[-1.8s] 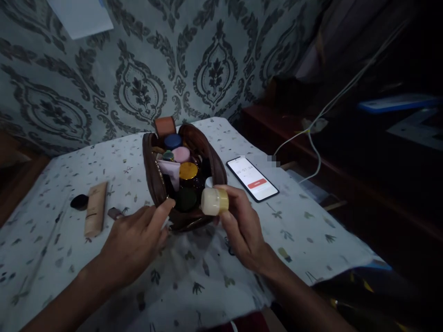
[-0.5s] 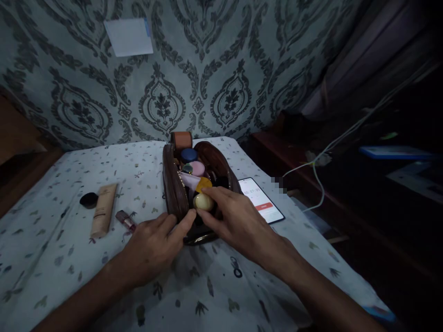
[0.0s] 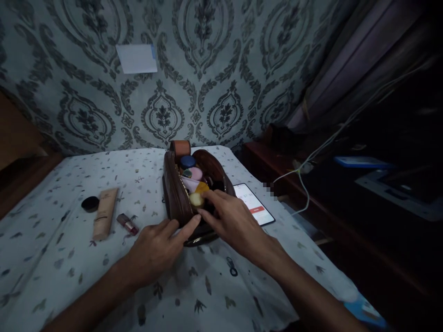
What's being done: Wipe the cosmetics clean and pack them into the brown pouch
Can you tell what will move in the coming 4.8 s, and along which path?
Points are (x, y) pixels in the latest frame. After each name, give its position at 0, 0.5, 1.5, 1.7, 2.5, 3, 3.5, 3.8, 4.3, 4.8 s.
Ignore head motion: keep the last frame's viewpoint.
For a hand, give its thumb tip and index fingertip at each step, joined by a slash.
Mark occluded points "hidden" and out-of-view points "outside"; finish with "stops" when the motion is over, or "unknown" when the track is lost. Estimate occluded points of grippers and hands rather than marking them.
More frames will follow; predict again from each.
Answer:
black-lidded round jar: (90, 204) (90, 204) (84, 219) (125, 245) (132, 260) (132, 258) (133, 246) (137, 242) (132, 241) (134, 247)
white wipe: hidden hidden (81, 240) (112, 256) (126, 265) (125, 246) (120, 245) (122, 244) (120, 243) (119, 250)
left hand: (175, 233)/(197, 217) (127, 242)/(136, 234) (94, 220)/(95, 212) (130, 250)/(133, 235) (134, 259)/(139, 249) (123, 239)/(135, 230) (127, 244)/(126, 222) (127, 245)/(130, 229) (126, 246)/(126, 226) (123, 245)/(128, 226)
right hand: (201, 208)/(201, 206) (201, 216)/(197, 208) (113, 271)/(114, 239) (124, 266)/(122, 232) (117, 283)/(108, 259) (110, 281)/(128, 261) (115, 275)/(120, 245) (121, 266)/(131, 232) (123, 262)/(128, 230) (123, 266)/(125, 229)

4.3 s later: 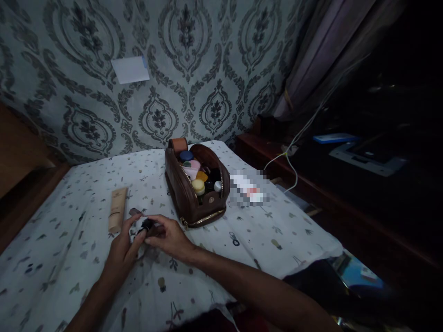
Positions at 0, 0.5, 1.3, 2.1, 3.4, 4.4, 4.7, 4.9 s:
black-lidded round jar: (147, 226) (149, 230) (159, 231) (142, 236) (133, 242) (132, 241) (141, 236) (158, 219)
white wipe: (137, 229) (137, 235) (148, 235) (134, 247) (132, 257) (128, 259) (136, 266) (145, 268)
left hand: (144, 229)/(140, 216) (141, 229)/(142, 217) (152, 238)/(151, 221) (131, 222)/(145, 218) (134, 223)/(145, 226) (125, 221)/(143, 224) (142, 232)/(151, 229) (151, 238)/(157, 229)
right hand: (142, 243)/(142, 219) (143, 247)/(140, 217) (150, 241)/(146, 220) (139, 251)/(142, 228) (136, 252)/(133, 232) (136, 252)/(135, 228) (140, 247)/(139, 224) (160, 228)/(160, 206)

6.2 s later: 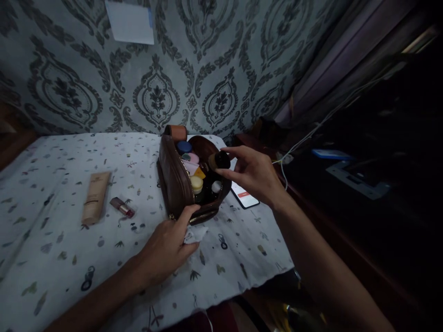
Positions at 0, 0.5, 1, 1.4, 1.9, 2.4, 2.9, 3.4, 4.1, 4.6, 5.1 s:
small pale yellow jar: (196, 184) (196, 184) (196, 184) (196, 184) (196, 184) (196, 184) (196, 184) (196, 184) (195, 177) stops
black-lidded round jar: (219, 161) (214, 182) (212, 188) (210, 188) (212, 192) (207, 196) (203, 196) (199, 194) hidden hidden hidden
white wipe: (195, 234) (194, 235) (194, 235) (194, 221) (203, 186) (206, 181) (201, 186) (187, 182) hidden hidden hidden
left hand: (194, 239)/(200, 209) (191, 240)/(199, 208) (191, 240)/(199, 208) (188, 225)/(202, 197) (196, 186)/(199, 178) (196, 182)/(201, 174) (190, 184)/(204, 180) (183, 184)/(192, 174) (198, 204)/(202, 190) (200, 202)/(206, 191) (191, 201)/(203, 191)
right hand: (216, 169)/(217, 153) (215, 191)/(210, 174) (213, 198)/(205, 181) (213, 197)/(206, 181) (215, 200)/(208, 184) (212, 205)/(207, 189) (203, 205)/(210, 193) (204, 207)/(209, 193) (200, 177)/(198, 178) stops

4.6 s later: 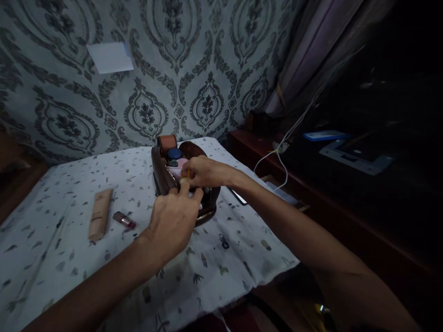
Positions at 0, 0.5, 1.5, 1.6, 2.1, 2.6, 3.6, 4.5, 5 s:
pink lip gloss tube: (125, 220) (125, 220) (125, 220) (125, 220) (125, 220) (125, 220) (117, 218) (117, 231) (125, 220)
white wipe: hidden hidden hidden hidden (154, 203) (160, 204) (106, 252) (110, 227) (125, 231)
left hand: (188, 205)/(195, 193) (180, 205)/(192, 194) (178, 207)/(190, 192) (178, 206)/(190, 191) (159, 200)/(159, 192) (167, 199)/(165, 194) (112, 258)/(122, 245) (109, 230)/(116, 217) (119, 240)/(132, 226)
right hand: (186, 183)/(184, 181) (187, 181)/(184, 181) (185, 178)/(189, 180) (184, 178)/(189, 181) (191, 184)/(188, 177) (192, 193)/(187, 181) (125, 225)/(127, 219) (117, 238)/(122, 231) (129, 222)/(132, 225)

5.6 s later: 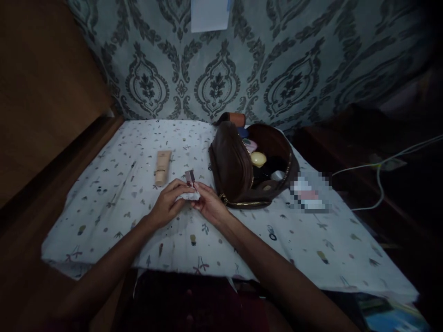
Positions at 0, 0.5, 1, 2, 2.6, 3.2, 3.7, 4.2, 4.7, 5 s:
pink lip gloss tube: (192, 182) (188, 193) (189, 184) (190, 184) (188, 194) (189, 186) (189, 194) (190, 186) (188, 195) (191, 186)
white wipe: (190, 195) (179, 184) (190, 201) (189, 197) (180, 185) (190, 202) (178, 185) (191, 201) (178, 185) (187, 195)
left hand: (183, 196)/(195, 192) (175, 185)/(183, 177) (186, 201)/(198, 198) (181, 198)/(195, 193) (176, 186)/(184, 177) (185, 201)/(198, 199) (176, 185)/(182, 177) (184, 201)/(198, 198) (176, 185)/(183, 176) (184, 197)/(196, 191)
right hand: (192, 183)/(190, 184) (189, 187)/(185, 193) (191, 184)/(187, 188) (193, 185)/(188, 186) (190, 189)/(185, 190) (191, 186)/(186, 187) (190, 189)/(186, 187) (193, 185)/(190, 185) (189, 190)/(186, 196) (193, 187)/(189, 191)

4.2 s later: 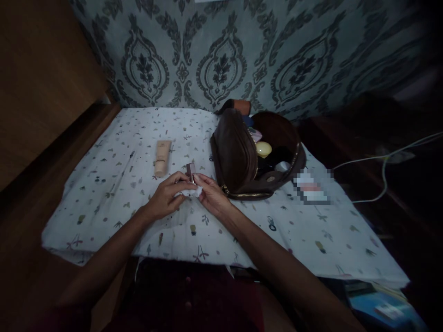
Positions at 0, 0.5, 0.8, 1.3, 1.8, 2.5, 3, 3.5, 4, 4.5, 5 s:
pink lip gloss tube: (192, 176) (189, 185) (193, 177) (188, 184) (191, 176) (193, 176) (194, 177) (188, 188) (192, 174) (302, 86) hidden
white wipe: (192, 192) (178, 175) (188, 186) (177, 174) (189, 190) (191, 192) (185, 185) (171, 180) (175, 188) (183, 192) (184, 196)
left hand: (184, 192)/(200, 189) (176, 175)/(184, 167) (185, 188)/(197, 181) (176, 175)/(180, 168) (186, 190)/(195, 187) (189, 192)/(196, 189) (187, 185)/(192, 183) (176, 170)/(177, 169) (185, 178)/(184, 177) (190, 185)/(192, 187) (192, 189)/(194, 192)
right hand: (194, 176)/(191, 176) (190, 180)/(187, 187) (195, 178)/(190, 182) (190, 182)/(186, 181) (195, 176)/(190, 177) (195, 177)/(190, 175) (194, 178)/(192, 174) (189, 188)/(182, 187) (189, 181)/(190, 178) (291, 99)/(298, 84) (261, 121)/(262, 118)

